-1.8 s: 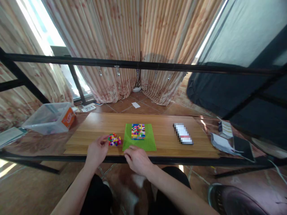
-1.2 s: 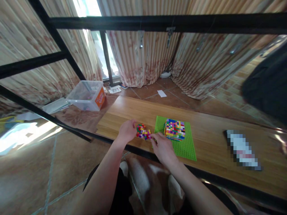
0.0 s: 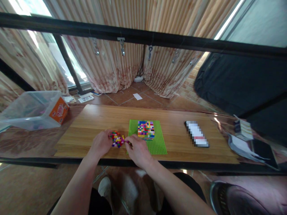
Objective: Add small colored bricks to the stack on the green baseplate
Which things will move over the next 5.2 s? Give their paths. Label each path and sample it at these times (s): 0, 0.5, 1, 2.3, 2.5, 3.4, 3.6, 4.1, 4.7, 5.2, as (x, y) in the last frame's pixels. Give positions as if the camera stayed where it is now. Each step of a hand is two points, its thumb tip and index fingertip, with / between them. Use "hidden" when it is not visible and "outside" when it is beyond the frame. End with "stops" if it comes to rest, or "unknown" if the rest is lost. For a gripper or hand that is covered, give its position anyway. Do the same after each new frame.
small magenta brick: (125, 142) (154, 127) (154, 132) (154, 132) (155, 133) (153, 132) (152, 131) hidden hidden hidden
left hand: (109, 138)/(115, 135) (109, 135)/(113, 134) (110, 134)/(112, 135) (111, 133)/(111, 134) (111, 133)/(111, 135) (110, 134)/(111, 134) (111, 134)/(111, 134) (110, 134)/(110, 135) (109, 135)/(110, 135) (112, 131)/(114, 129)
right hand: (127, 143)/(124, 144) (156, 129)/(152, 128) (155, 132)/(154, 133) (154, 133)/(153, 132) (155, 132)/(156, 129) (151, 132)/(152, 128) (151, 133)/(151, 128) (138, 140)/(135, 141) (119, 149)/(121, 147) (126, 142)/(122, 142)

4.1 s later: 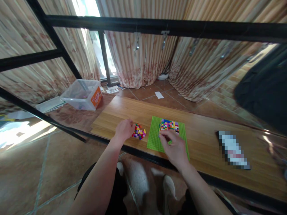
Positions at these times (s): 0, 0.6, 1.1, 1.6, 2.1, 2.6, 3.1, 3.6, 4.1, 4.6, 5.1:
small purple brick: hidden hidden (145, 134) (156, 129) (174, 125) (181, 134) (177, 132) (177, 132) (176, 132) hidden hidden
small red brick: hidden hidden hidden (155, 128) (156, 126) (158, 129) (158, 129) (158, 129) (159, 131) (158, 129) (161, 132)
left hand: (134, 124)/(133, 125) (133, 125)/(133, 125) (136, 122)/(138, 121) (154, 130)/(159, 130) (156, 128)/(159, 128) (157, 130)/(160, 131) unknown
right hand: (162, 136)/(158, 136) (140, 140)/(142, 139) (148, 135)/(144, 134) (158, 131)/(157, 125) (175, 126)/(173, 124) (182, 135)/(179, 135) (176, 132)/(176, 134) (176, 132)/(177, 135) (175, 133)/(178, 134) (185, 127)/(185, 132) (181, 127)/(180, 132)

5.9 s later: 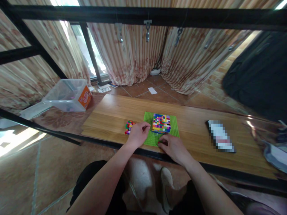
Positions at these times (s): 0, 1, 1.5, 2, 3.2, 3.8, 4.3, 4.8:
small red brick: (156, 136) (153, 127) (153, 127) (154, 126) (157, 125) hidden hidden hidden
left hand: (149, 127)/(152, 129) (150, 129)/(154, 129) (151, 129)/(155, 130) (152, 129)/(155, 130) (146, 125)/(150, 128) (132, 117)/(135, 118) (131, 117)/(134, 118) (140, 122)/(143, 125)
right hand: (160, 144)/(159, 143) (155, 129)/(152, 128) (156, 128)/(153, 127) (156, 129)/(152, 129) (160, 127)/(157, 126) (140, 137)/(138, 135) (134, 134)/(135, 135) (145, 133)/(144, 134)

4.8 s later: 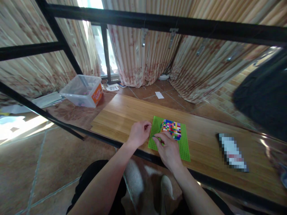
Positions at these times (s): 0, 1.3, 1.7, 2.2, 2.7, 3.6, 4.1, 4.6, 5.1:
small colored brick: (153, 137) (165, 134) (164, 132) (163, 132) (163, 133) (169, 130) (173, 130) hidden hidden
small yellow brick: hidden hidden hidden hidden hidden hidden hidden (154, 125) (165, 129)
left hand: (149, 126)/(152, 128) (162, 133)/(162, 133) (162, 134)/(163, 133) (163, 135)/(163, 133) (163, 135)/(162, 134) (152, 131)/(156, 130) (148, 130)/(149, 131) (155, 128)/(157, 125) (167, 136)/(167, 128)
right hand: (154, 137)/(152, 138) (169, 134)/(166, 134) (168, 134)/(165, 134) (166, 135)/(165, 132) (167, 136)/(165, 134) (171, 135)/(168, 132) (174, 133)/(171, 131) (173, 132)/(169, 131) (167, 135)/(162, 133)

